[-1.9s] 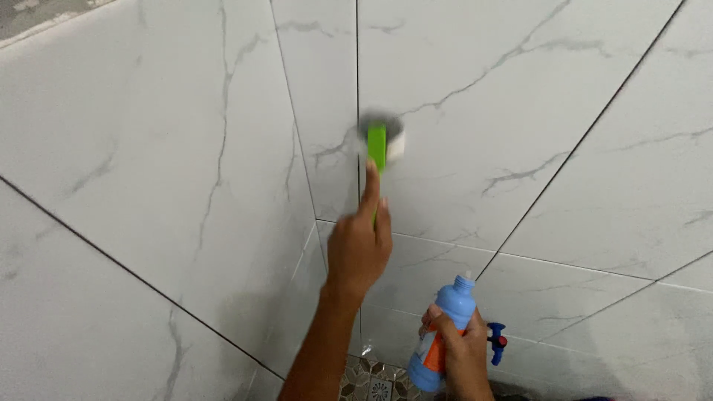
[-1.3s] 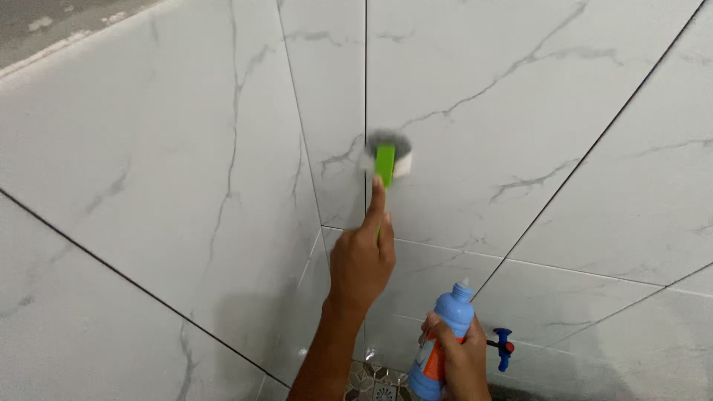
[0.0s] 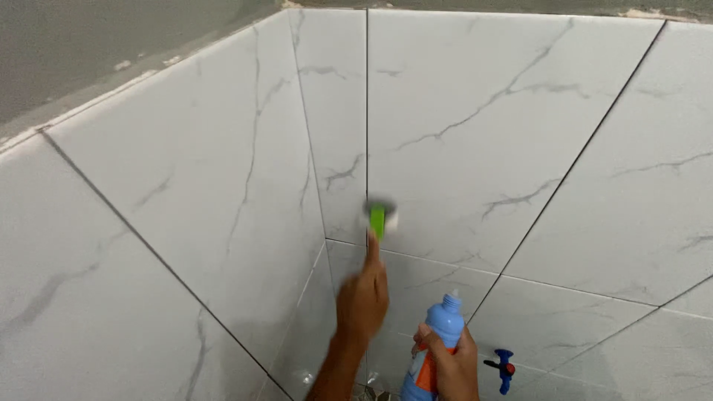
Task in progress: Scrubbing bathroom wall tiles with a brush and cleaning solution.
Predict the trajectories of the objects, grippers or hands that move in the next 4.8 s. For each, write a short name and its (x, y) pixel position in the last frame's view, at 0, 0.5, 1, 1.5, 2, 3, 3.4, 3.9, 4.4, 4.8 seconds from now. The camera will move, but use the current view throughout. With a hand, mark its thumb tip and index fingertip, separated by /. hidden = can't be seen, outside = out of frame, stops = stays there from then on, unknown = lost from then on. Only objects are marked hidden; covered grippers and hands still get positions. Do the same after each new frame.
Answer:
green scrub brush: (378, 228) (380, 169) (398, 192) (394, 230) (397, 269) (445, 222) (451, 305) (459, 290) (536, 191) (502, 269)
blue cleaner bottle with orange label: (435, 350) (437, 347) (447, 345) (446, 353) (423, 359) (324, 308) (325, 306) (349, 314) (370, 321) (374, 317)
left hand: (381, 267)/(366, 234) (383, 221)/(369, 182) (399, 236)/(384, 197) (398, 276)/(384, 240) (405, 309)/(395, 275) (340, 331)/(326, 300) (341, 328)/(322, 298) (365, 331)/(346, 305) (385, 347)/(365, 313) (391, 341)/(371, 312)
right hand: (425, 329)/(430, 324) (430, 325)/(433, 317) (440, 321)/(443, 316) (440, 330)/(433, 328) (421, 344)/(412, 342) (425, 286)/(439, 253) (436, 348)/(446, 321) (447, 331)/(461, 305) (517, 261)/(535, 223) (491, 322)/(511, 290)

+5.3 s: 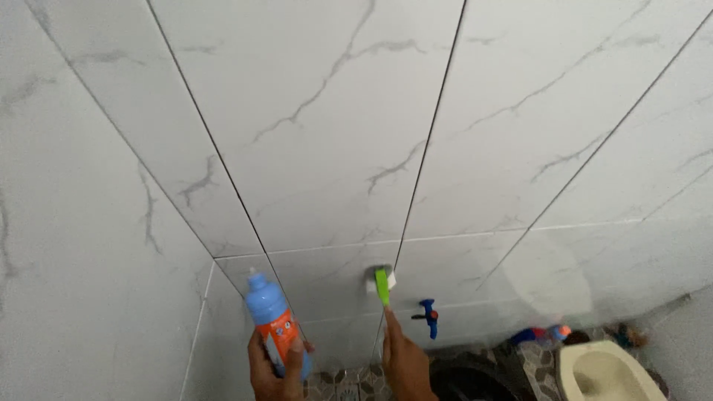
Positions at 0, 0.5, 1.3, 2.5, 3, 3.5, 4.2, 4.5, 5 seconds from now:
green scrub brush: (383, 293) (400, 215) (392, 276) (364, 253) (376, 138) (366, 167) (347, 160) (343, 286) (326, 185)
blue cleaner bottle with orange label: (276, 326) (278, 325) (286, 316) (270, 316) (269, 313) (273, 315) (264, 324) (265, 320) (259, 324)
left hand: (298, 343)/(278, 320) (300, 340)/(275, 315) (307, 337)/(280, 309) (294, 336)/(268, 306) (290, 335)/(265, 306) (293, 331)/(267, 304) (286, 348)/(258, 316) stops
right hand: (385, 334)/(391, 303) (398, 268)/(407, 238) (392, 309)/(401, 286) (367, 295)/(373, 268) (373, 212)/(377, 174) (365, 232)/(371, 199) (348, 231)/(352, 197) (348, 323)/(354, 293) (324, 243)/(332, 212)

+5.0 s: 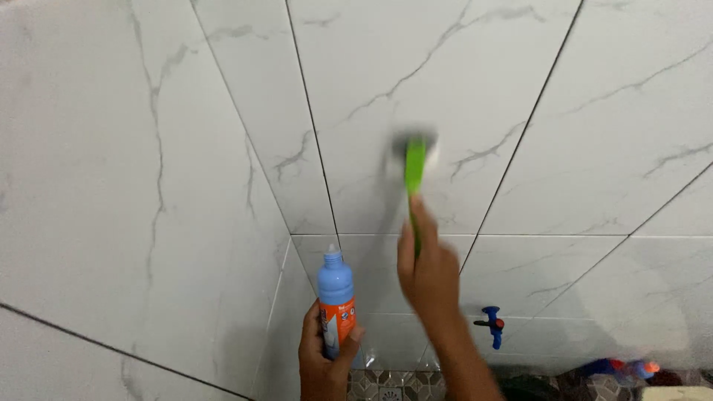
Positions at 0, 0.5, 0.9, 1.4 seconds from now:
green scrub brush: (414, 176) (452, 125) (419, 297) (394, 235)
blue cleaner bottle with orange label: (336, 306) (326, 308) (327, 307) (316, 311)
left hand: (359, 333)/(332, 296) (348, 331)/(320, 295) (349, 329)/(322, 296) (339, 332)/(312, 298)
right hand: (407, 235)/(419, 204) (438, 195)/(449, 162) (425, 328)/(426, 301) (397, 278)/(390, 298)

